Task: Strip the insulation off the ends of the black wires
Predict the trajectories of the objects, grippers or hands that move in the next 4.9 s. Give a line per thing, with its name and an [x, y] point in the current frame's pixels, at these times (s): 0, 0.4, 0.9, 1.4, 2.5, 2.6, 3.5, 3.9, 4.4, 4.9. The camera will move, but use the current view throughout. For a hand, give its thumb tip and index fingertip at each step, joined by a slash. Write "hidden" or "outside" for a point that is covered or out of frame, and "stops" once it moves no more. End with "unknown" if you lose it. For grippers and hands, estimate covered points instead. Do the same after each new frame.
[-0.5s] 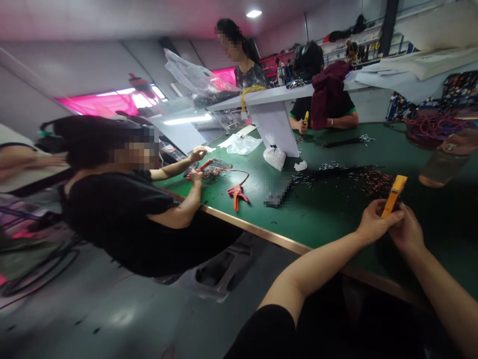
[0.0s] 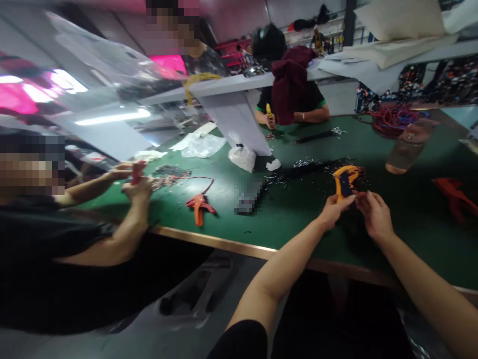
yellow and blue wire stripper: [344, 184] [343, 185] [346, 189] [347, 190] [350, 194] [351, 194] [353, 197] [354, 198] [349, 194] [352, 197]
black wire: [360, 194] [371, 197] [363, 200] [363, 200] [381, 191] [381, 191] [375, 192] [378, 193] [381, 190] [374, 192]
left hand: [357, 196]/[356, 194] [358, 206]/[356, 200] [362, 211]/[355, 204] [362, 209]/[356, 208] [361, 214]/[361, 212] [361, 215]/[361, 213] [364, 215]/[354, 222] [364, 215]/[352, 220] [361, 215]/[359, 217] [364, 218]/[360, 221]
right hand: [367, 190]/[366, 195] [369, 196]/[365, 203] [362, 199]/[358, 204] [361, 198]/[358, 206] [380, 189]/[377, 201] [380, 189]/[378, 201] [375, 190]/[378, 201] stops

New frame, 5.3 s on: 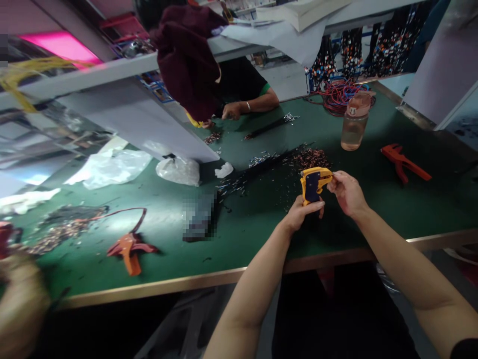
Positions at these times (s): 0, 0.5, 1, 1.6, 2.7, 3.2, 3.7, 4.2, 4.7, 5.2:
yellow and blue wire stripper: [312, 187] [314, 188] [300, 180] [307, 182] [309, 184] [292, 177] [265, 175] [225, 184] [228, 181] [251, 177]
black wire: [332, 176] [334, 176] [337, 172] [323, 187] [321, 187] [322, 184] [318, 183] [316, 186] [267, 156] hidden
left hand: [325, 204]/[322, 210] [329, 202]/[320, 211] [317, 201]/[321, 195] [322, 205]/[322, 197] [324, 203]/[319, 209] [312, 193]/[310, 192] [287, 180]/[286, 175] [247, 187]/[248, 182] [247, 182]/[249, 178] [265, 188]/[267, 181]
right hand: [330, 172]/[336, 183] [331, 172]/[337, 183] [335, 168]/[339, 181] [318, 188]/[322, 197] [318, 186]/[320, 197] [321, 183]/[321, 194] [317, 183]/[318, 191] [312, 187]/[316, 190] [269, 154]/[269, 155] [273, 168]/[274, 169]

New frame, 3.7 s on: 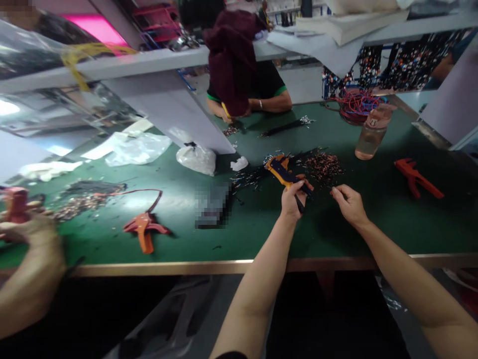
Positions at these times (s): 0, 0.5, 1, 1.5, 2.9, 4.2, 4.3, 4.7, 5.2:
yellow and blue wire stripper: [283, 175] [244, 179] [246, 176] [268, 175] [263, 174] [279, 180] [276, 180] [277, 179] [290, 183]
black wire: [332, 188] [328, 190] [282, 157] hidden hidden hidden hidden hidden hidden
black wire: hidden hidden hidden [291, 167] [326, 203] [310, 197] [311, 196] [321, 190] [318, 189]
left hand: [303, 182]/[301, 177] [264, 184]/[265, 179] [265, 180]/[265, 176] [282, 187]/[283, 180] [276, 184]/[277, 175] [288, 195]/[298, 184] [286, 194]/[295, 183] [287, 194]/[295, 183] [295, 201]/[307, 190]
right hand: [332, 188]/[331, 196] [326, 191]/[327, 195] [284, 155]/[284, 156] [286, 169]/[287, 170] [320, 206]/[331, 204] [317, 201]/[311, 198] [318, 200]/[312, 198] [330, 188]/[323, 191] [318, 191]/[319, 188]

